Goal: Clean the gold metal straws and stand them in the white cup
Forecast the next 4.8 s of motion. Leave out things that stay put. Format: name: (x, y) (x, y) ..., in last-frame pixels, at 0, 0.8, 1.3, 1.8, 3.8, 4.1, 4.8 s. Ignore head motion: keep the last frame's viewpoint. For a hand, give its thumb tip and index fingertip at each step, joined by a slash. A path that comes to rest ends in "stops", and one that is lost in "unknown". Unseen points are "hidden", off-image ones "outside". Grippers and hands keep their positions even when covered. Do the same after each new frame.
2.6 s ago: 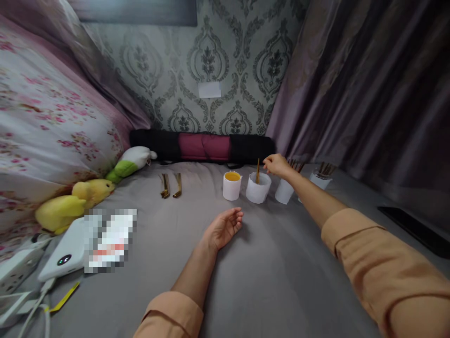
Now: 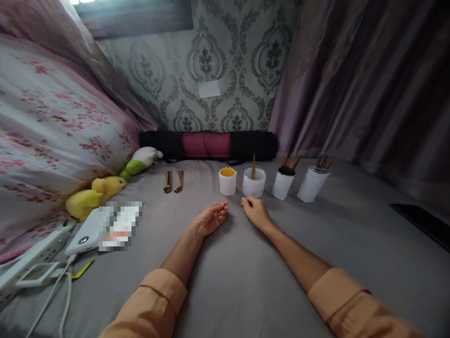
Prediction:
left hand: (226, 205)/(227, 203) (206, 198)/(204, 199) (181, 194)/(182, 193) (177, 189)/(177, 188) (181, 188)/(181, 189) unknown

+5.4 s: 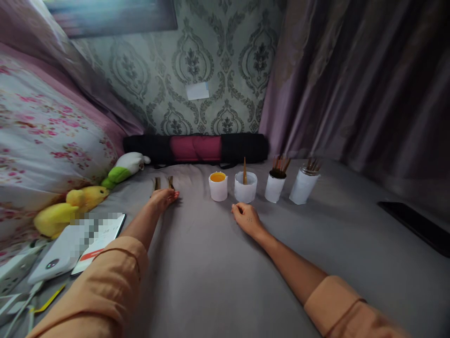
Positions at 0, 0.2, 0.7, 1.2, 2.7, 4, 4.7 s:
gold metal straw: (171, 186) (171, 186) (171, 186) (173, 187) (197, 196) (225, 206) (235, 201)
left hand: (175, 193)/(175, 188) (176, 195)/(176, 189) (176, 196)/(177, 191) (179, 196)/(180, 192) (207, 210)/(208, 204) (214, 218)/(220, 211) (216, 222)/(221, 214)

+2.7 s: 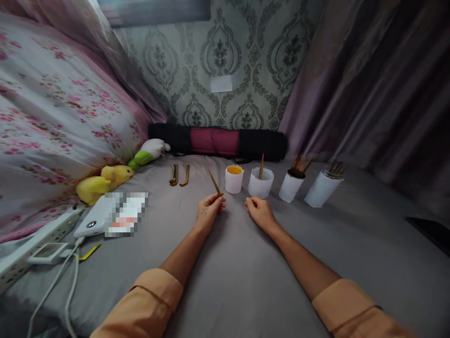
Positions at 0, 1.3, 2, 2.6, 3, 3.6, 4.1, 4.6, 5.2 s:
gold metal straw: (215, 184) (241, 197) (252, 193) (252, 195) (254, 195) stops
left hand: (224, 198)/(224, 194) (230, 207)/(236, 201) (231, 210)/(236, 205) (231, 212)/(236, 207) (230, 211)/(236, 208) (232, 207)/(235, 206) (238, 208)/(241, 211) (241, 216)/(244, 213) (243, 218)/(246, 214)
right hand: (248, 199)/(245, 206) (248, 197)/(244, 199) (249, 200)/(245, 197) (249, 198)/(245, 197) (249, 198)/(245, 197) (252, 197)/(248, 197) (254, 196)/(250, 198) stops

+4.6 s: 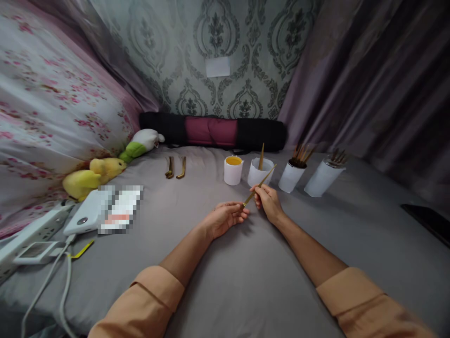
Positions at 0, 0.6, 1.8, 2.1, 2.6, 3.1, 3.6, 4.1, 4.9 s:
gold metal straw: (258, 187) (258, 187) (259, 190) (260, 190) (261, 188) (262, 189) (269, 178) (285, 152) (283, 145)
right hand: (255, 188)/(252, 191) (257, 188)/(253, 191) (282, 171)/(274, 173) (283, 168)/(276, 172) (281, 164)/(276, 171) (281, 163)/(276, 171) (289, 151)/(285, 159) (310, 124)/(305, 131) (304, 117)/(299, 124)

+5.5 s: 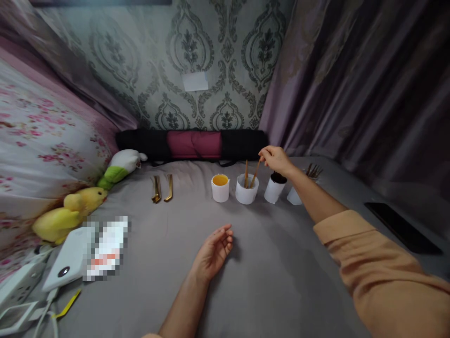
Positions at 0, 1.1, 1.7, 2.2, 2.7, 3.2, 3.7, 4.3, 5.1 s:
right hand: (262, 151)/(259, 156) (253, 160)/(250, 165) (250, 163)/(248, 167) (248, 163)/(246, 167) (248, 165)/(246, 168) (251, 164)/(247, 166) (254, 159)/(251, 163) (256, 160)/(253, 166) (255, 177)/(253, 185)

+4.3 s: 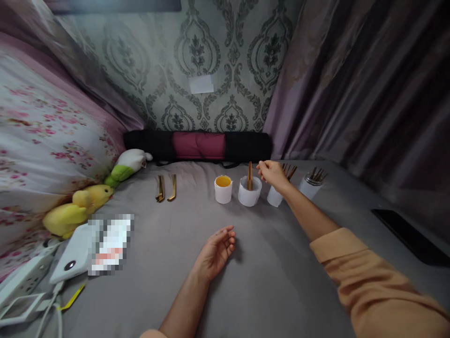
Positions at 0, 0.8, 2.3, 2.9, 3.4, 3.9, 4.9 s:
left hand: (228, 231)/(232, 227) (228, 231)/(231, 228) (230, 233)/(231, 228) (230, 230)/(231, 227) (220, 220)/(220, 218) (207, 206)/(206, 206) (183, 197)/(184, 197)
right hand: (259, 162)/(256, 168) (258, 179)/(256, 188) (243, 207)/(239, 214) stops

